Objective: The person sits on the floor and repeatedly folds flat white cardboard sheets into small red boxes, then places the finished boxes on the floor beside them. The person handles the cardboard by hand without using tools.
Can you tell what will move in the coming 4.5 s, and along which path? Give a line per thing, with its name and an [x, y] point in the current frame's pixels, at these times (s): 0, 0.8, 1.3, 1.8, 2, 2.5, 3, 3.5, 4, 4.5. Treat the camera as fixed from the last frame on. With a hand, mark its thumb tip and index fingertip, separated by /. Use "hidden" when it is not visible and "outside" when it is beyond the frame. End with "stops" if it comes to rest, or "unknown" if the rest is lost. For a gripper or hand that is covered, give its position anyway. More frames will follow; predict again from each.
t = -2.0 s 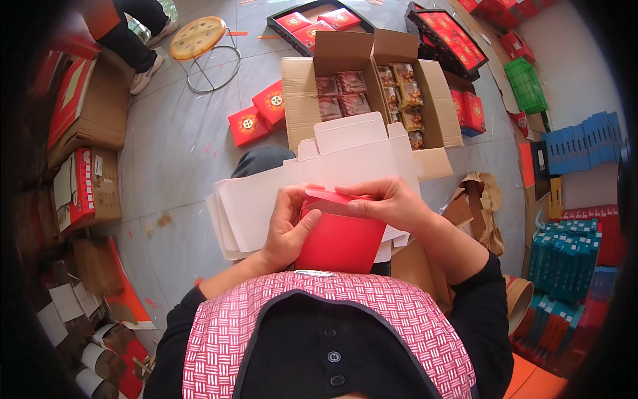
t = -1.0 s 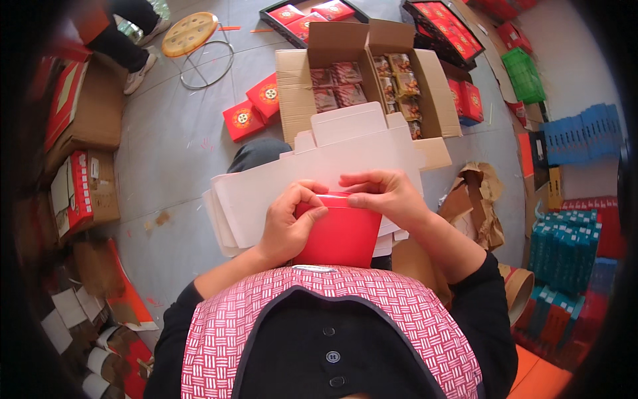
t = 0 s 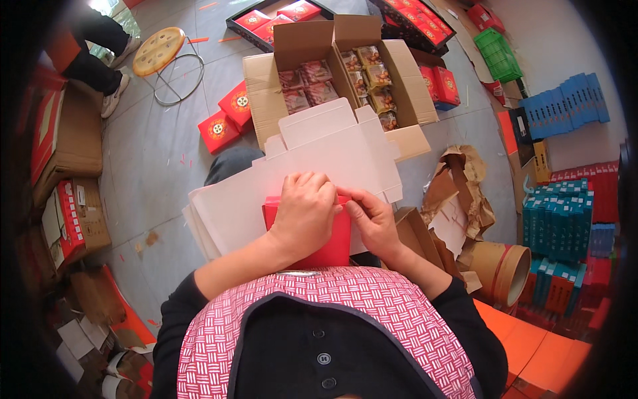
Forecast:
red gift box with round emblem: [313, 232] [312, 237] [307, 231] [302, 140] [271, 127] [197, 139] [219, 128] stops
red and white folding box: [309, 162] [309, 162] [309, 162] [309, 162] [309, 162] [309, 162] [309, 162] [287, 190] [297, 188] [297, 181]
stack of flat white cardboard sheets: [294, 175] [294, 175] [294, 175] [294, 175] [294, 175] [294, 175] [294, 175] [280, 198] [289, 200] [292, 195]
left hand: [335, 207]/[330, 205] [305, 224]/[291, 206] [291, 208]/[282, 197] [214, 149]/[243, 124] [217, 126]/[226, 118] [184, 145]/[184, 152] [194, 131]/[199, 133] [173, 225]/[182, 195] [228, 247]/[205, 225] [235, 236]/[220, 214]
right hand: [346, 204]/[337, 193] [348, 209]/[334, 207] [350, 203]/[340, 187] [312, 172]/[308, 143] [300, 143]/[297, 125] [393, 109]/[393, 98] [394, 74]/[391, 70] [276, 243]/[263, 210] [255, 260]/[235, 223] [242, 251]/[231, 226]

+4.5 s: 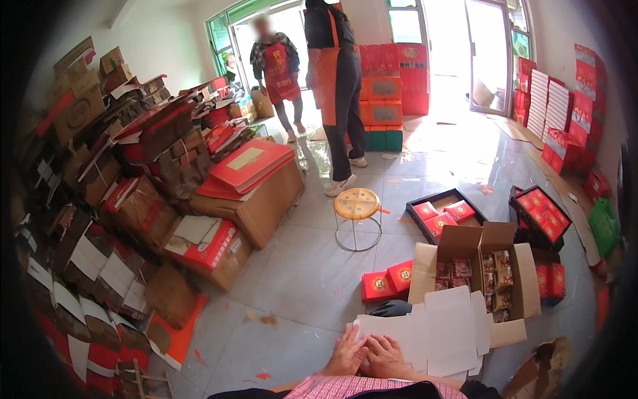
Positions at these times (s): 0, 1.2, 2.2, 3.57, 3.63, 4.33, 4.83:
red and white folding box: [424, 337] [424, 339] [433, 337] [414, 370] stops
left hand: [366, 350]/[363, 334] [350, 333]/[350, 326] [362, 342]/[363, 331] [421, 345]/[423, 337] [420, 347]/[420, 336] [413, 355]/[416, 329] [408, 357]/[411, 343]
right hand: [358, 364]/[365, 345] [350, 365]/[356, 346] [380, 361]/[381, 348] [445, 327]/[434, 332] [439, 329]/[430, 336] [429, 333]/[420, 335] [426, 342]/[415, 333]

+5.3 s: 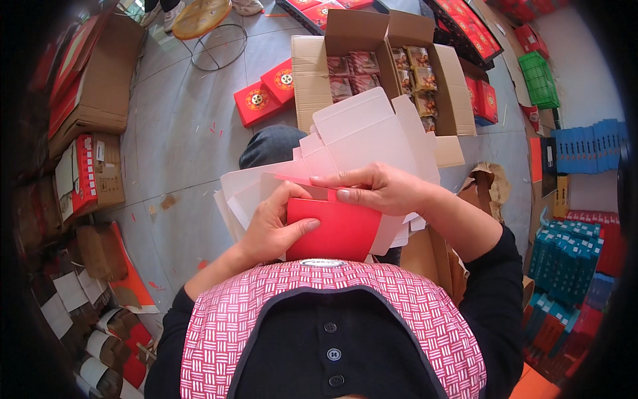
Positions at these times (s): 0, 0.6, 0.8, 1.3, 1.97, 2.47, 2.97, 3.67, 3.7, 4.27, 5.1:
red and white folding box: [333, 226] [332, 227] [331, 228] [327, 225] [324, 155] [322, 207] [325, 214] [326, 213] [325, 213] [322, 211] [300, 206]
left hand: [316, 223]/[309, 202] [316, 201]/[322, 198] [315, 201]/[321, 198] [308, 195]/[313, 193] [274, 157]/[237, 119] [285, 165]/[295, 153] [293, 177]/[301, 175] [298, 184]/[293, 170] [298, 184]/[295, 171] [302, 182]/[299, 174] [266, 179]/[262, 174]
right hand: [338, 195]/[316, 183] [336, 196]/[315, 180] [339, 200]/[317, 185] [349, 205]/[326, 190] [374, 168]/[376, 129] [367, 175]/[357, 162] [352, 167]/[350, 169] [335, 167]/[322, 155] [334, 168]/[322, 156] [363, 161]/[349, 157] [431, 110]/[422, 101]

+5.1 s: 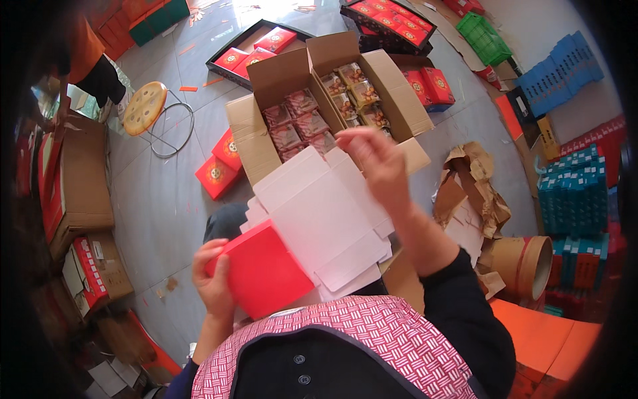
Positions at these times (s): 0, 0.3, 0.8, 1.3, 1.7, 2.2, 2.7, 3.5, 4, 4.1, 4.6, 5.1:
red and white folding box: [263, 271] [256, 264] [247, 260] [209, 220] [227, 221] [256, 227] [298, 280] [299, 281] [298, 282] [299, 282] [298, 277] [297, 276]
pink wrapped snack packet: [311, 124] [311, 124] [307, 121] [280, 248] [254, 233] hidden hidden hidden hidden hidden hidden hidden
left hand: [227, 256]/[222, 253] [214, 254]/[211, 251] [211, 253]/[206, 250] [161, 237]/[162, 227] [181, 254]/[183, 241] [240, 280]/[235, 247] [250, 276]/[258, 261] [257, 277]/[254, 266] [271, 283]/[262, 277] [272, 279]/[262, 275] [268, 274]/[257, 274] [298, 265]/[291, 257]
right hand: [353, 141]/[341, 135] [325, 139]/[333, 131] [303, 128]/[315, 117] [339, 262]/[283, 203] [245, 266]/[237, 216] [282, 239]/[303, 182] [328, 266]/[317, 244] [290, 265]/[273, 251] [286, 259]/[268, 251] [285, 259]/[269, 254] [311, 246]/[303, 235] [306, 236]/[299, 232]

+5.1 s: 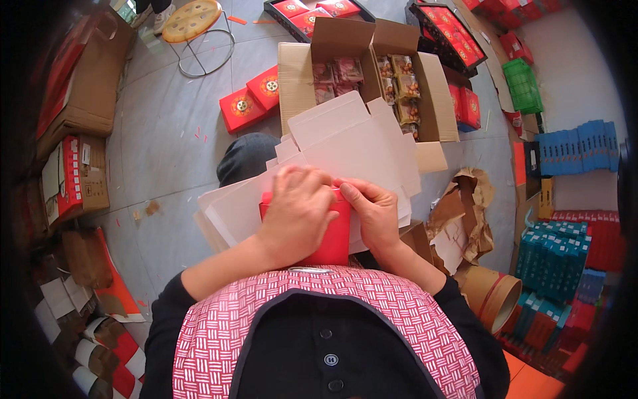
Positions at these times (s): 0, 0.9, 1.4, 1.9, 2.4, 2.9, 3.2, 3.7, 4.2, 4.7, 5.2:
red and white folding box: [311, 227] [310, 235] [311, 235] [213, 132] [239, 117] [245, 105] stops
red and white folding box: [329, 163] [329, 163] [329, 163] [329, 163] [329, 163] [330, 155] [320, 186] [308, 224] [300, 230] [333, 225] [343, 256]
stack of flat white cardboard sheets: [314, 175] [314, 175] [314, 175] [314, 175] [314, 175] [315, 180] [309, 188] [311, 205] [309, 204] [313, 188] [313, 188]
left hand: [330, 212]/[328, 201] [262, 219]/[281, 207] [291, 224]/[292, 216] [161, 119]/[173, 118] [226, 97]/[211, 102] [189, 161]/[216, 152] [200, 207]/[209, 183] [206, 202]/[218, 183] [204, 197]/[220, 184] [251, 182]/[254, 175] [319, 225]/[319, 195]
right hand: [345, 186]/[337, 181] [355, 211]/[341, 208] [349, 216]/[336, 215] [366, 197]/[360, 167] [364, 209]/[355, 190] [307, 239]/[302, 201] [286, 256]/[271, 210] [297, 253]/[280, 234] [298, 248]/[299, 247] [320, 314]/[325, 306] [361, 181]/[347, 190]

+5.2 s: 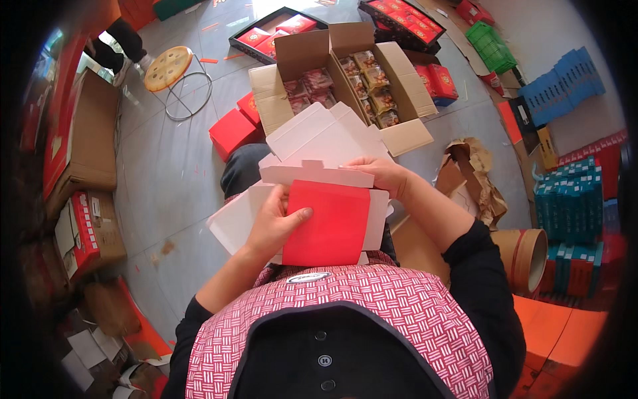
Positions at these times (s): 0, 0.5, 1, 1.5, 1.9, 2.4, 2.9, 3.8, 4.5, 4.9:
red and white folding box: [325, 221] [323, 227] [315, 228] [314, 228] [313, 228] [313, 227] [310, 225] [292, 199] [302, 211] [300, 212]
left hand: [310, 211]/[305, 186] [306, 228]/[298, 204] [296, 228]/[285, 213] [297, 229]/[287, 212] [298, 232]/[285, 209] [290, 215]/[298, 209] [287, 209]/[295, 202] [259, 180]/[252, 157] [261, 184]/[269, 173] [263, 185]/[269, 179]
right hand: [341, 164]/[331, 177] [318, 197]/[301, 185] [316, 205]/[307, 191] [313, 194]/[296, 186] [315, 199]/[296, 193] [317, 198]/[299, 193] [331, 203]/[304, 196] [328, 161]/[319, 144] [352, 151]/[345, 136] [335, 158]/[329, 167]

